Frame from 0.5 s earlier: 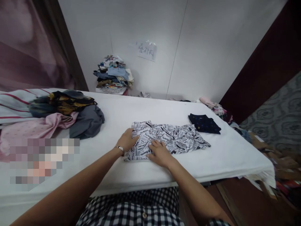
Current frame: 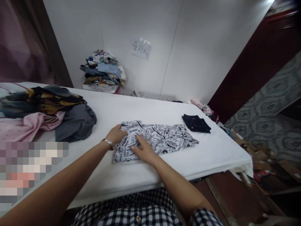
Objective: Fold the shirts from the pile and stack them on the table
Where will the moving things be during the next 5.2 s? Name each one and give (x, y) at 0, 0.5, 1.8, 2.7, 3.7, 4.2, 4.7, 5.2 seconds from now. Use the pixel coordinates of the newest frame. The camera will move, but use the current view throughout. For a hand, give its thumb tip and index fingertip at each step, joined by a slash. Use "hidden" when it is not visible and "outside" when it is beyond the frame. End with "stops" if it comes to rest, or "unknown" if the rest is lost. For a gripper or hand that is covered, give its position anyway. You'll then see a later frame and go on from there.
black-and-white newspaper-print shirt: (151, 139) (145, 139) (152, 136) (140, 148) (139, 149) (140, 144) (155, 112) (148, 143)
left hand: (126, 133)/(125, 128) (139, 123)/(137, 120) (142, 153)/(146, 154) (127, 136)/(127, 133) (146, 133)/(141, 132) (145, 126)/(145, 126) (143, 117)/(142, 111) (135, 145)/(133, 146)
right hand: (130, 148)/(135, 135) (143, 131)/(136, 130) (160, 141)/(164, 129) (162, 151)/(167, 140) (149, 150)/(160, 143) (153, 145)/(161, 134) (172, 129)/(176, 116) (167, 147)/(169, 137)

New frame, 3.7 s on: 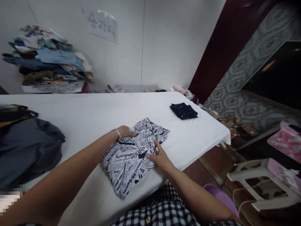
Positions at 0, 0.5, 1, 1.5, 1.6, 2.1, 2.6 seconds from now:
black-and-white newspaper-print shirt: (134, 155) (133, 151) (143, 112) (143, 148) stops
left hand: (137, 135)/(131, 135) (134, 129)/(134, 128) (130, 121)/(127, 114) (128, 156)/(126, 156) (125, 145)/(122, 151) (132, 151)/(125, 153) (138, 132)/(131, 137)
right hand: (147, 155)/(155, 141) (149, 148)/(154, 133) (166, 127)/(167, 111) (164, 146)/(163, 133) (159, 136)/(161, 127) (164, 141)/(161, 133) (157, 130)/(159, 133)

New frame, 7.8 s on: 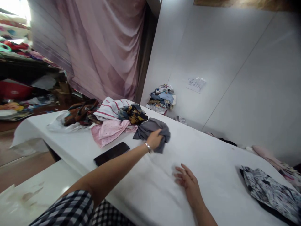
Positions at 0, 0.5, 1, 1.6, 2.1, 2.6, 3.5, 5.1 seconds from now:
grey long-sleeved shirt: (153, 132) (193, 174) (210, 173) (188, 174) (189, 171) (178, 178) (187, 183) (182, 156)
left hand: (163, 136)/(164, 136) (195, 184)/(192, 183) (183, 176)/(180, 177) (176, 163)/(175, 155) (169, 138)/(167, 142) unknown

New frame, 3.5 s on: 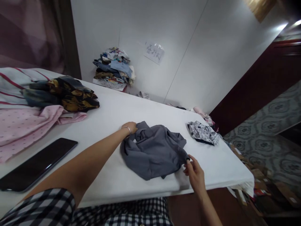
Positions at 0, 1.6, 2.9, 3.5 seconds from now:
grey long-sleeved shirt: (154, 151) (146, 132) (151, 134) (148, 137)
left hand: (138, 128)/(135, 128) (108, 138)/(101, 144) (129, 143)/(129, 136) (123, 164)/(124, 151)
right hand: (187, 162)/(187, 155) (184, 144)/(182, 142) (195, 151)/(194, 144) (210, 154)/(204, 148)

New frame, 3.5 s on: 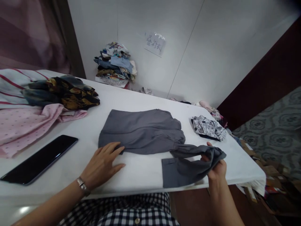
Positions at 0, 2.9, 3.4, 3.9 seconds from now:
grey long-sleeved shirt: (146, 133) (143, 137) (141, 139) (140, 136)
left hand: (121, 160)/(123, 147) (102, 150)/(103, 136) unknown
right hand: (213, 151)/(206, 144) (187, 142)/(184, 139) (193, 140)/(195, 141) (204, 117)/(201, 116)

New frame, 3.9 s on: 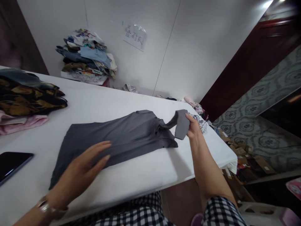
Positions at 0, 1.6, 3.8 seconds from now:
grey long-sleeved shirt: (121, 139) (121, 143) (120, 149)
left hand: (108, 158)/(110, 146) (79, 141)/(76, 140) (102, 170)/(104, 153)
right hand: (186, 113)/(184, 113) (163, 137)/(159, 134) (141, 119)/(141, 119)

